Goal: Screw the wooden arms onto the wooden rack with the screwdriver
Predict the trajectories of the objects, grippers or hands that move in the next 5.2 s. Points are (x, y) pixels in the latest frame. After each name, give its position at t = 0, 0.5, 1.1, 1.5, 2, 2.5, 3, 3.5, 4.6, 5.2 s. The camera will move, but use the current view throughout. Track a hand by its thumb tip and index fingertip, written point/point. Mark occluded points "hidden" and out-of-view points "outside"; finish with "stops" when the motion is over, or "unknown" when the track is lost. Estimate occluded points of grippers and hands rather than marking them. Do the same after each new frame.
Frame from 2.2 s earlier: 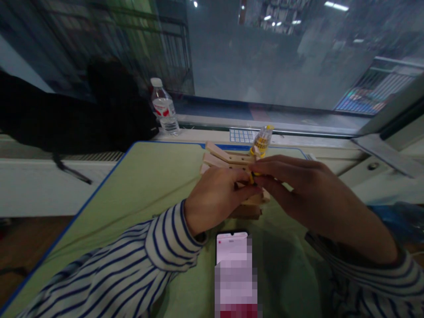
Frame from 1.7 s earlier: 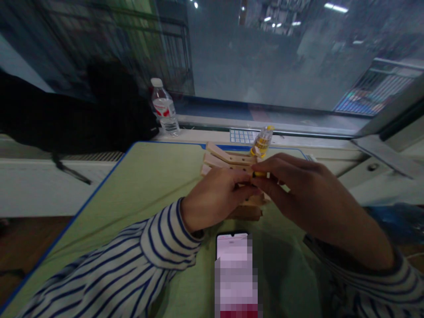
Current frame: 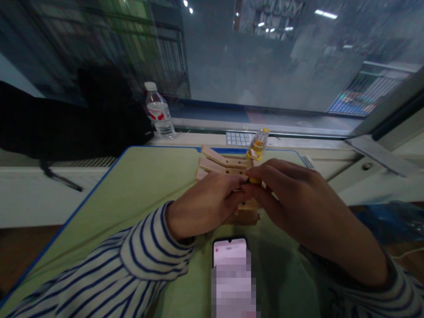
left hand: (247, 192)/(252, 203) (251, 192)/(251, 193) (250, 194)/(250, 202) (247, 194)/(255, 202) (256, 196)/(251, 202) (252, 194)/(256, 201) (251, 196)/(252, 194) (252, 194)/(249, 200) (252, 194)/(246, 198) (250, 193)/(255, 198)
right hand: (253, 189)/(246, 180) (250, 190)/(241, 178) (258, 188)/(249, 185) (253, 185)/(251, 182) (259, 190)/(250, 186) (256, 188)/(249, 182) (251, 185)/(250, 182) (257, 190)/(249, 191) (252, 189)/(243, 173) (257, 188)/(248, 175)

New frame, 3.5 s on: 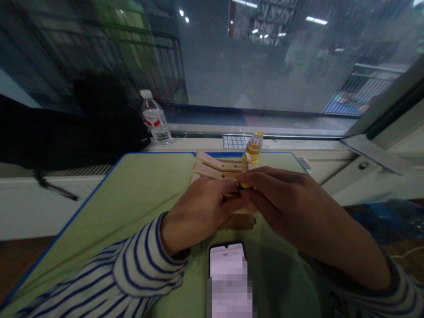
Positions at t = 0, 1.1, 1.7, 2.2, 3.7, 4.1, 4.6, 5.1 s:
yellow and black screwdriver: (244, 187) (248, 185) (250, 184) (250, 184) (247, 186) (247, 186) (247, 190) (242, 197)
left hand: (248, 199)/(245, 205) (247, 198)/(243, 202) (246, 198)/(251, 202) (248, 201)/(249, 198) (250, 198)/(250, 197) (246, 198)/(248, 202) (236, 211)/(238, 213) unknown
right hand: (251, 195)/(243, 195) (246, 193)/(237, 178) (252, 192)/(242, 180) (244, 190)/(243, 183) (251, 197)/(236, 187) (252, 191)/(242, 184) (248, 195)/(240, 183) (242, 205)/(235, 199)

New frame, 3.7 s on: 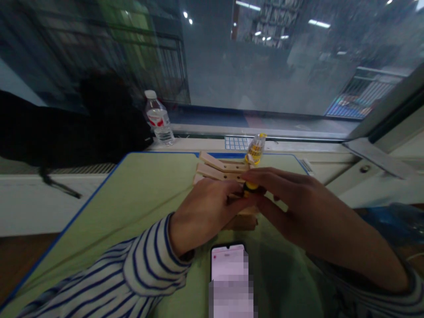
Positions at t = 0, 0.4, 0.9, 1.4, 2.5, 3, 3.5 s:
yellow and black screwdriver: (250, 187) (250, 187) (249, 191) (245, 198) (253, 200) (246, 196) (246, 197)
left hand: (252, 199)/(251, 198) (248, 199)/(250, 203) (238, 212)/(239, 214) unknown
right hand: (254, 198)/(238, 187) (255, 192)/(244, 185) (251, 196)/(242, 184) (245, 206)/(238, 200) (254, 194)/(262, 197) (248, 202)/(250, 198) (245, 196)/(254, 194)

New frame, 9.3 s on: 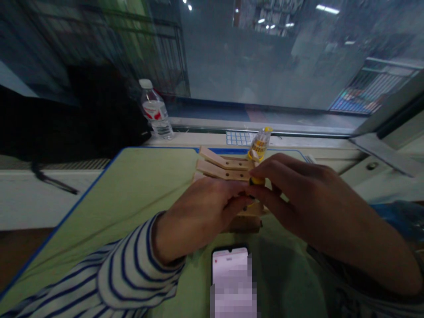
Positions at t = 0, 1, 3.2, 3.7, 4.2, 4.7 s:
yellow and black screwdriver: (256, 181) (253, 184) (252, 201) (253, 199) (257, 199) (255, 194)
left hand: (248, 198)/(258, 198) (245, 196)/(250, 200) (247, 211)/(248, 214) (242, 208)/(248, 206) (241, 210)/(240, 216) (252, 208)/(250, 204)
right hand: (256, 189)/(255, 184) (253, 193)/(244, 183) (254, 203)/(253, 203) (252, 200)/(257, 203) (251, 199)/(260, 205) (250, 195)/(256, 195)

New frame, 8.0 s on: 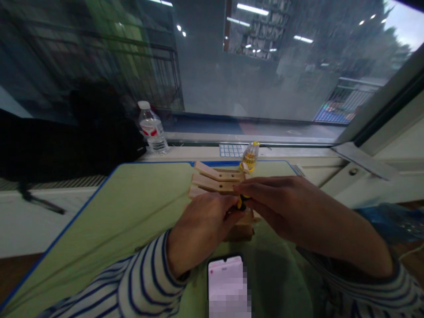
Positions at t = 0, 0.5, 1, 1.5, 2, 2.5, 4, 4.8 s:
left hand: (243, 212)/(239, 214) (240, 212)/(244, 213) (240, 212)/(246, 213) (240, 212)/(248, 215) (243, 211)/(243, 214) (241, 211)/(244, 213) (244, 213)/(248, 209) (243, 212)/(243, 215)
right hand: (256, 204)/(241, 206) (252, 203)/(240, 201) (251, 201)/(242, 200) (252, 202)/(244, 200) (248, 204)/(239, 195) (255, 203)/(239, 198) (246, 200)/(246, 197) (254, 202)/(234, 191)

